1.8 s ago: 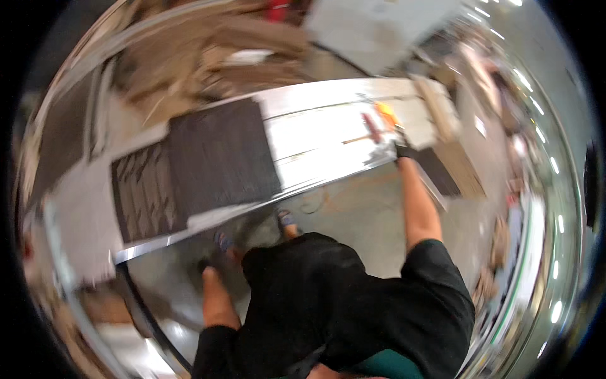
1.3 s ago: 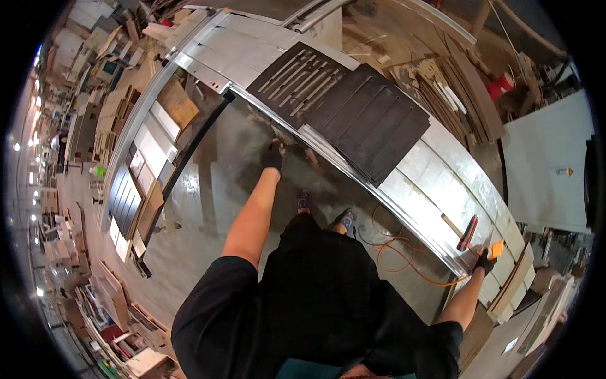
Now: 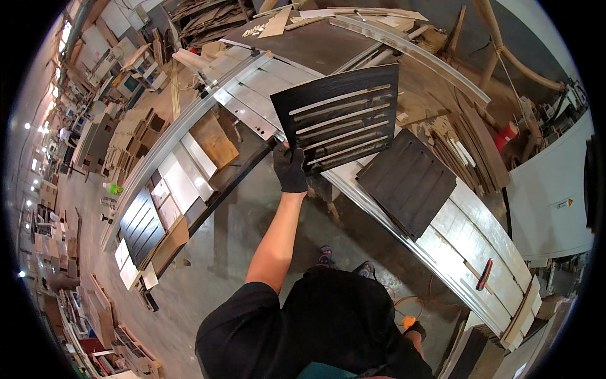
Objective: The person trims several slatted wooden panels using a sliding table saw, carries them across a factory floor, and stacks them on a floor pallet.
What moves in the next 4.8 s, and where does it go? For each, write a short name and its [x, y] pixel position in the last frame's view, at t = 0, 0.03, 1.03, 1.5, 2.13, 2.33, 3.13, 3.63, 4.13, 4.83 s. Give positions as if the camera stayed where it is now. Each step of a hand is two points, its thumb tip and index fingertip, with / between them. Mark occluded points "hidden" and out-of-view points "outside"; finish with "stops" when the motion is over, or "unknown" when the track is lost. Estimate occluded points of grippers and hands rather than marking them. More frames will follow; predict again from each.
yellow air blow gun with orange hose: [409, 322] [410, 323] [409, 327] [408, 328] [414, 308] [414, 308] [414, 320] [410, 332] [415, 331] [392, 315]
single worn black slotted panel: [341, 118] [343, 119] [358, 131] [334, 132] [323, 139] [320, 142] [312, 135] stops
thin stack of dark slatted panels: [407, 183] [407, 183] [407, 183] [407, 183] [407, 183] [407, 183] [406, 181] [405, 182] [407, 182] [360, 159]
left hand: [300, 150]/[291, 144] [302, 151]/[293, 145] [316, 157]/[312, 152] [301, 159]/[305, 157] [297, 159]/[304, 149] [296, 161]/[302, 152] [369, 161]/[349, 153] [381, 170]/[358, 153] [381, 172]/[375, 171] [333, 153]/[328, 145]
right hand: [408, 331]/[415, 326] [408, 331]/[416, 326] [403, 338]/[411, 333] [404, 339]/[410, 334] [412, 321]/[418, 316] [411, 319]/[417, 314] [406, 332]/[412, 328] [396, 341]/[399, 338] [397, 342]/[401, 339] [381, 338]/[387, 335]

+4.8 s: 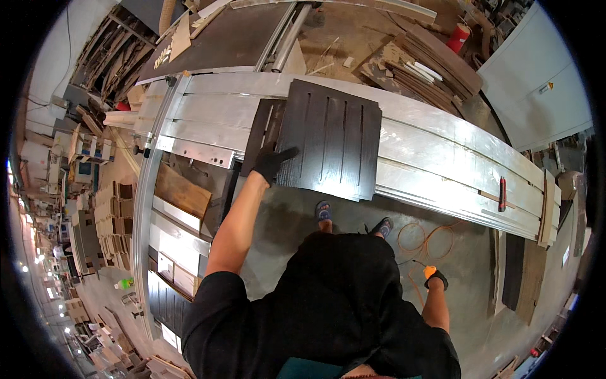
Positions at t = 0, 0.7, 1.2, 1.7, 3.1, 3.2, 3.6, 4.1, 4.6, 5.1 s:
yellow air blow gun with orange hose: [430, 271] [424, 270] [435, 267] [380, 245] [436, 258] [432, 278] [411, 293] [432, 286] [463, 275] [525, 181]
thin stack of dark slatted panels: [329, 140] [295, 140] stops
left hand: [299, 151]/[289, 141] [232, 143]/[226, 140] [325, 180]/[328, 176] [332, 222]/[332, 219] [327, 216]/[325, 213] [311, 219]/[309, 215] [287, 218]/[283, 214] [331, 206]/[327, 202] [327, 218]/[321, 218] [365, 227]/[360, 224]
right hand: [429, 286]/[433, 280] [424, 280]/[426, 277] [443, 278]/[443, 265] [398, 252]/[394, 240] [443, 269]/[442, 263] [434, 289]/[435, 284] [410, 307]/[410, 305] [432, 295]/[434, 291] [464, 283]/[469, 277] [519, 187]/[530, 183]

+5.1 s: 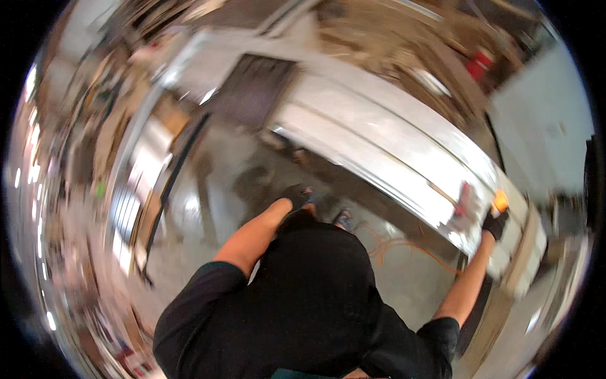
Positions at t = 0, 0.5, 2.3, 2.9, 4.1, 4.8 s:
yellow air blow gun with orange hose: [500, 201] [493, 189] hidden hidden [486, 185] [486, 185]
thick stack of glossy black slatted panels: [125, 213] [125, 213] [125, 213] [137, 221] [132, 224] [134, 219]
left hand: [308, 195]/[305, 193] [264, 267]/[264, 269] [209, 126]/[204, 118] [122, 246]/[126, 254] [113, 236]/[123, 233] [113, 231]/[119, 226]
right hand: [491, 205]/[506, 204] [492, 174]/[501, 177] [314, 107]/[324, 98] [146, 183]/[149, 185] [132, 206]/[142, 208] [132, 201]/[145, 203]

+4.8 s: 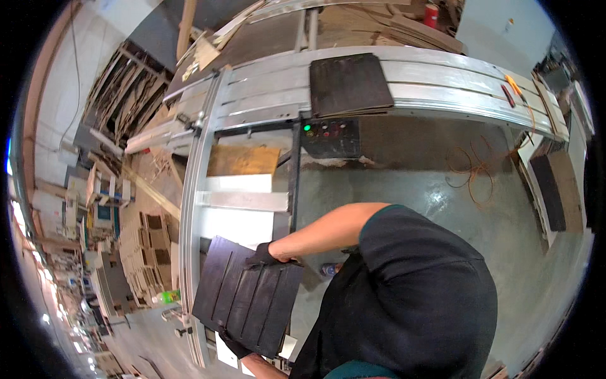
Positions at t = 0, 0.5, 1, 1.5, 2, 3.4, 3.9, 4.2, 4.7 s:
thin stack of dark slatted panels: [350, 84] [350, 84] [350, 84] [350, 84] [350, 84] [350, 84] [350, 84] [350, 84] [334, 98]
thick stack of glossy black slatted panels: [247, 296] [376, 130] [468, 48] [470, 73] [471, 72] [473, 94] stops
left hand: [221, 326]/[222, 317] [322, 159]/[316, 146] [434, 53]/[434, 40] [434, 75]/[438, 63] [439, 78]/[440, 69] [467, 85]/[459, 87] [471, 52]/[460, 43] [343, 54]/[325, 59] [335, 112]/[339, 116]
right hand: [243, 268]/[257, 267] [405, 120]/[394, 111] [492, 85]/[504, 70] [480, 110]/[487, 104] [482, 111]/[484, 108] [485, 127]/[482, 131] [480, 125]/[475, 132] [493, 135]/[484, 139] [519, 148]/[516, 148]

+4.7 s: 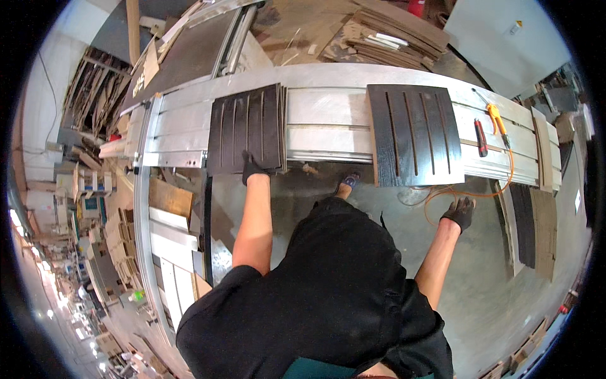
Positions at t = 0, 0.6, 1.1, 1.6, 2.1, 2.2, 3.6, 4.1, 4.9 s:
thin stack of dark slatted panels: [247, 130] [252, 152] [255, 87] [292, 102] [290, 91] [290, 91] [294, 89] [292, 79] [398, 122]
left hand: [245, 149]/[255, 147] [231, 175]/[230, 168] [231, 127]/[224, 116] [258, 118]/[249, 100] [256, 109]/[245, 92] [256, 109]/[244, 92] [262, 107]/[248, 93] [252, 97]/[244, 84] [367, 117]/[362, 113]
right hand: [473, 205]/[473, 199] [319, 120]/[332, 99] [298, 101]/[304, 72] [321, 112]/[341, 86] [317, 106]/[342, 79] [317, 106]/[342, 80] [326, 105]/[343, 82] [325, 95]/[336, 72] [436, 118]/[439, 120]

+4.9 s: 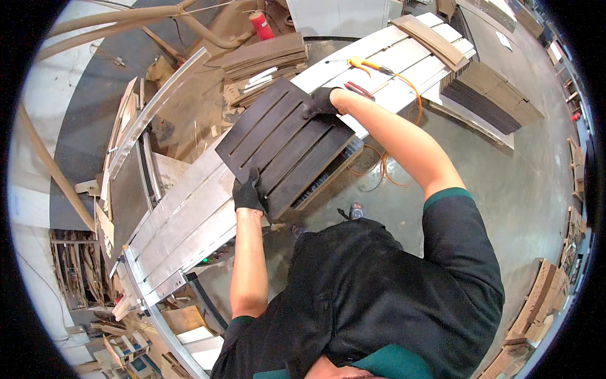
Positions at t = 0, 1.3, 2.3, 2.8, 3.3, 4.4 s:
thin stack of dark slatted panels: [284, 147] [308, 155] [316, 169] [320, 166] [432, 201] outside
thick stack of glossy black slatted panels: [320, 182] hidden hidden hidden hidden outside
left hand: [253, 167]/[251, 165] [263, 110]/[265, 121] [285, 124]/[295, 143] [297, 133]/[306, 134] [417, 152]/[422, 155] [488, 374]/[482, 372]
right hand: [303, 119]/[311, 116] [354, 183]/[351, 176] [334, 198]/[337, 190] [347, 197]/[347, 187] [456, 255]/[452, 239] outside

